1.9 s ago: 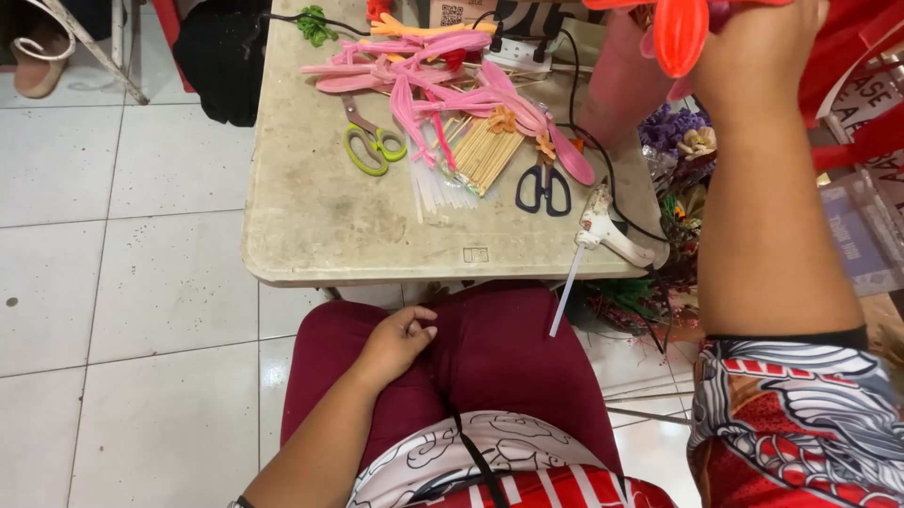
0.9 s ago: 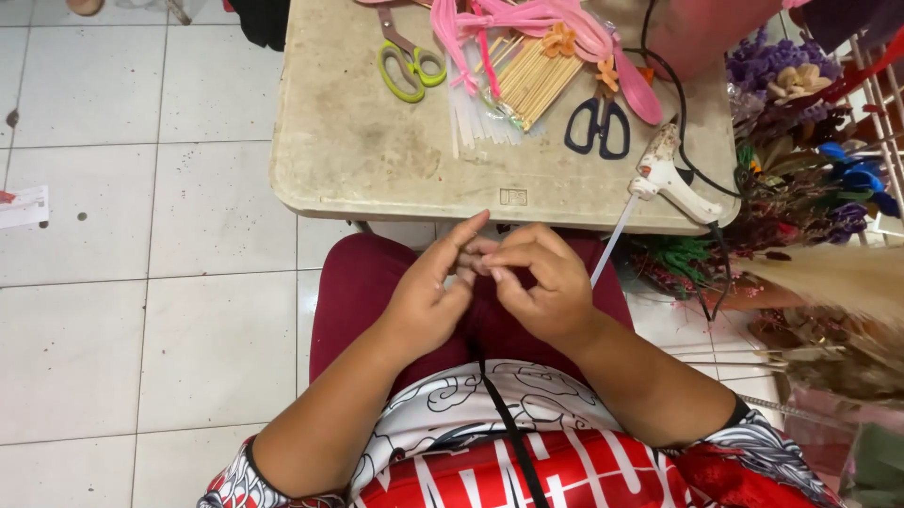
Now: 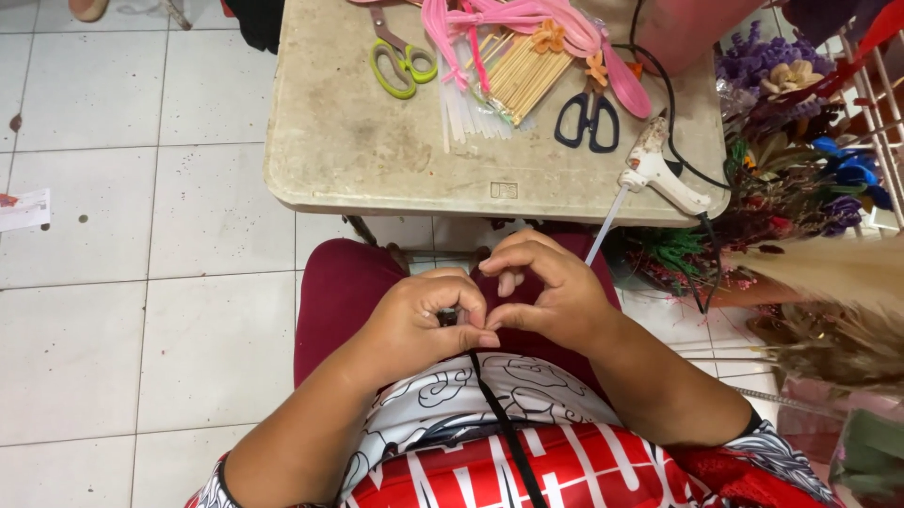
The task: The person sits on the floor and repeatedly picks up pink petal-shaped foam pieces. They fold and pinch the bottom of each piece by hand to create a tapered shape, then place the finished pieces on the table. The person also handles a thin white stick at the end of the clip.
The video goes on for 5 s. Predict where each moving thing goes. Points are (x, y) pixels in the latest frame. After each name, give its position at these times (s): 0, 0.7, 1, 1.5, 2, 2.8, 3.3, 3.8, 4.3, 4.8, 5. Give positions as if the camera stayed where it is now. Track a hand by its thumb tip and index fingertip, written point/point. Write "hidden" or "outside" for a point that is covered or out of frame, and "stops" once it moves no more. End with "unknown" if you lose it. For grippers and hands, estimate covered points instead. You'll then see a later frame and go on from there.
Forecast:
pink petal piece: (626, 85) (626, 85) (626, 85) (618, 60) (610, 68) (510, 243) (525, 340) (519, 289) (484, 208) (507, 196) (491, 188)
left hand: (499, 337)/(478, 326) (465, 287)/(447, 290) (452, 282)/(448, 296) (430, 284)/(430, 291) (429, 291)/(426, 313) (485, 265)/(489, 300) (522, 378)/(516, 350) (488, 322)/(491, 314) (474, 279)/(489, 289) (478, 281)/(494, 310) (481, 284)/(486, 307)
right hand: (485, 324)/(488, 267) (510, 262)/(511, 242) (595, 135)/(602, 110) (620, 112)/(624, 103) (634, 89)/(628, 79) (518, 223)/(506, 168) (488, 255)/(468, 254) (542, 299)/(529, 286) (501, 257)/(468, 231) (496, 248)/(469, 256) (485, 253)/(462, 268)

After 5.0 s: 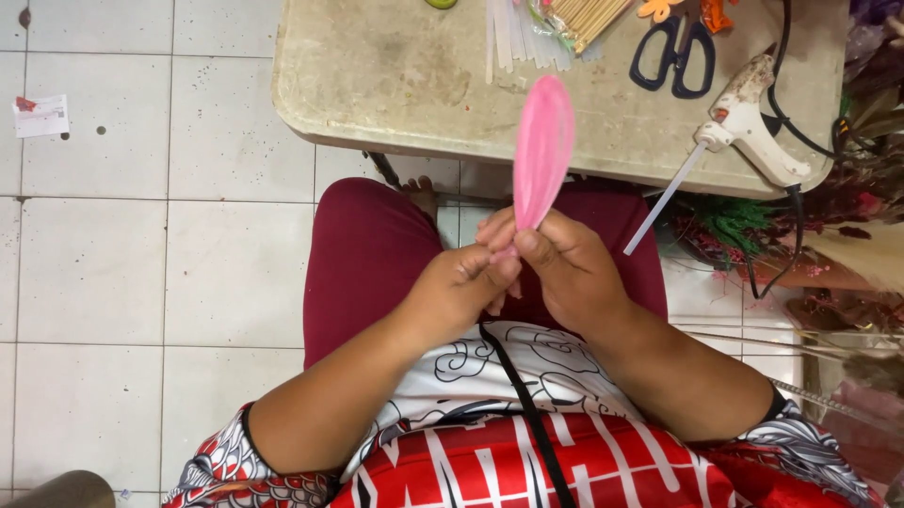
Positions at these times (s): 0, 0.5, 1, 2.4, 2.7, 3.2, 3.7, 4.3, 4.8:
pink petal piece: (542, 152) (474, 236) (473, 249) (496, 210) (523, 219) (480, 249) (483, 281) (494, 279) (478, 268)
left hand: (511, 259)/(513, 285) (493, 260)/(528, 222) (466, 237)/(531, 246) (476, 244)/(552, 229) (512, 250)/(520, 298) (535, 290)/(596, 252) (421, 219)/(571, 233) (439, 217)/(564, 244) (411, 198)/(466, 263)
right hand: (521, 228)/(491, 241) (528, 295)/(511, 315) (523, 304)/(527, 334) (527, 278)/(518, 297) (524, 284)/(518, 305) (530, 317)/(507, 319) (532, 322)/(534, 343) (543, 315)/(540, 336) (527, 299)/(506, 304)

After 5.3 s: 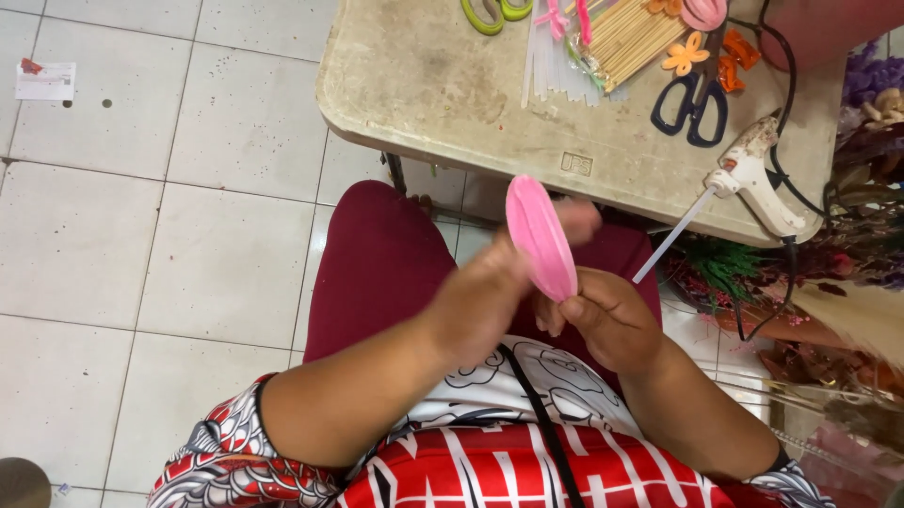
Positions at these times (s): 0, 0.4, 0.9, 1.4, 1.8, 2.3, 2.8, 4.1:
pink petal piece: (540, 237) (545, 233) (584, 240) (598, 247) (547, 266) (566, 252) (551, 261) (526, 278)
left hand: (511, 236)/(570, 214) (591, 283)/(622, 271) (584, 291)/(603, 290) (587, 298)/(581, 314) (588, 294)/(645, 309) (595, 316)/(636, 267) (551, 220)/(611, 265) (512, 185)/(577, 240)
right hand: (564, 304)/(550, 331) (573, 293)/(547, 312) (581, 305)/(564, 316) (580, 325)/(567, 338) (580, 335)/(548, 347) (584, 315)/(551, 298) (573, 310)/(556, 324) (565, 308)/(541, 316)

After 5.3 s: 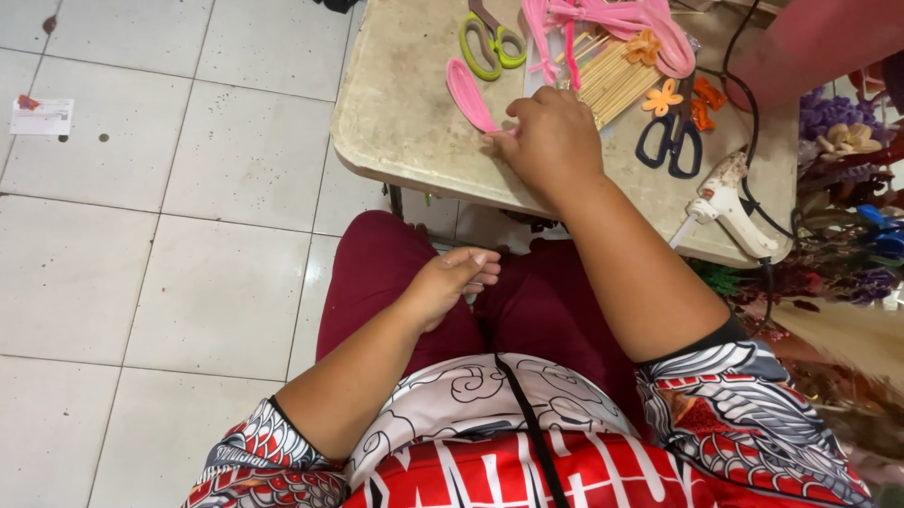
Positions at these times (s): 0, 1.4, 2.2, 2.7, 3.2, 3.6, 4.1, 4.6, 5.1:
pink petal piece: (470, 97) (529, 158) (537, 159) (532, 167) (538, 161) (514, 142) (517, 136) (459, 97) (439, 92)
left hand: (481, 256)/(497, 256) (535, 199)/(534, 209) (560, 211)/(550, 232) (559, 213)/(539, 228) (552, 209)/(531, 222) (541, 190)/(530, 224) (541, 194)/(532, 227) (497, 179)/(467, 177) (435, 148)/(415, 137)
right hand: (494, 139)/(514, 119) (531, 247)/(518, 247) (550, 253)/(529, 281) (548, 238)/(542, 255) (537, 236)/(537, 233) (549, 226)/(525, 250) (538, 251)/(518, 265) (543, 249)/(513, 248) (554, 248)/(526, 245)

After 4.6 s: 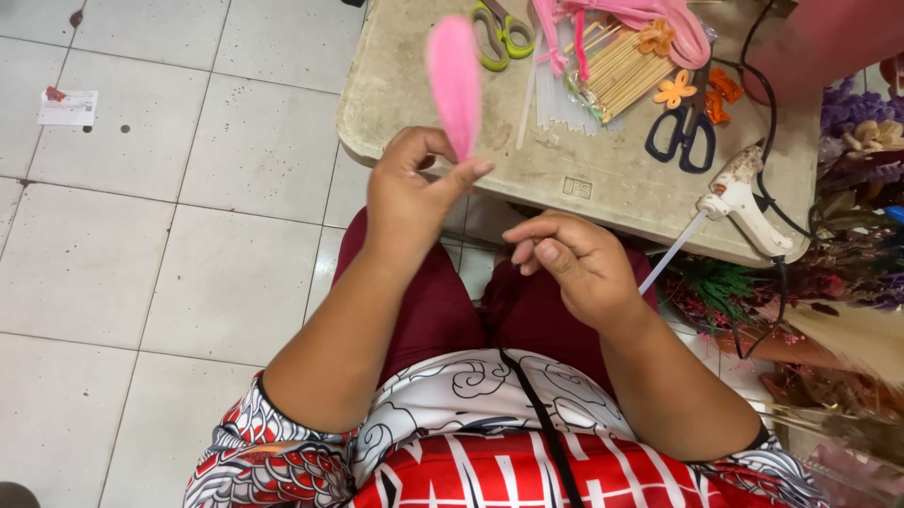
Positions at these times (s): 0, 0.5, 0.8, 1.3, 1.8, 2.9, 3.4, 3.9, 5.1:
pink petal piece: (455, 85) (441, 83) (432, 76) (437, 84) stops
pink petal piece: (545, 17) (545, 17) (545, 17) (545, 17) outside (509, 254) (541, 245) (619, 344) (601, 387)
left hand: (494, 170)/(465, 167) (437, 140)/(417, 129) (452, 152)/(431, 139) (425, 173)/(411, 154) (419, 163)/(415, 152) (498, 186)/(570, 192) (503, 206)/(518, 186) (585, 286)/(571, 274) (570, 285)/(561, 279)
right hand: (539, 241)/(510, 239) (551, 240)/(524, 237) (602, 138)/(581, 136) (528, 65)/(533, 42) (580, 59)/(571, 45) (531, 275)/(519, 276) (545, 280)/(532, 281) (571, 310)/(587, 279) (567, 320)/(573, 308)

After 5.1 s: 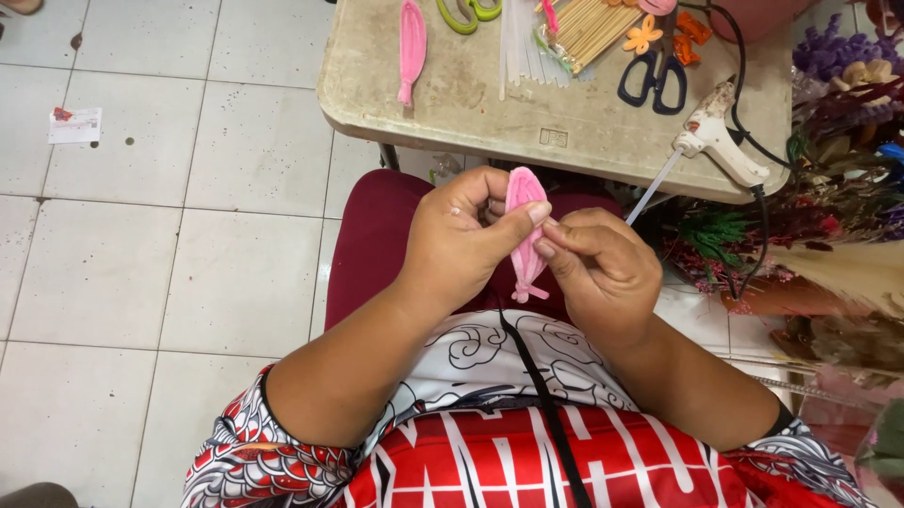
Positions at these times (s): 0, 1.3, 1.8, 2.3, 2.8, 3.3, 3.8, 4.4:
pink petal piece: (527, 223) (462, 151) (480, 175) (470, 215) (484, 229) (506, 202) (517, 208) (520, 190)
left hand: (538, 206)/(529, 201) (538, 204)/(538, 198) (542, 211)/(540, 208) (551, 244)/(599, 219) (469, 163)/(570, 173) (538, 226)/(580, 204) (521, 219)/(579, 209) (477, 191)/(529, 150)
right hand: (541, 243)/(545, 230) (545, 239)/(538, 230) (539, 233)/(528, 246) (532, 265)/(499, 255) (541, 266)/(526, 271) (542, 253)/(523, 261) (542, 258)/(528, 257) (545, 250)/(521, 258)

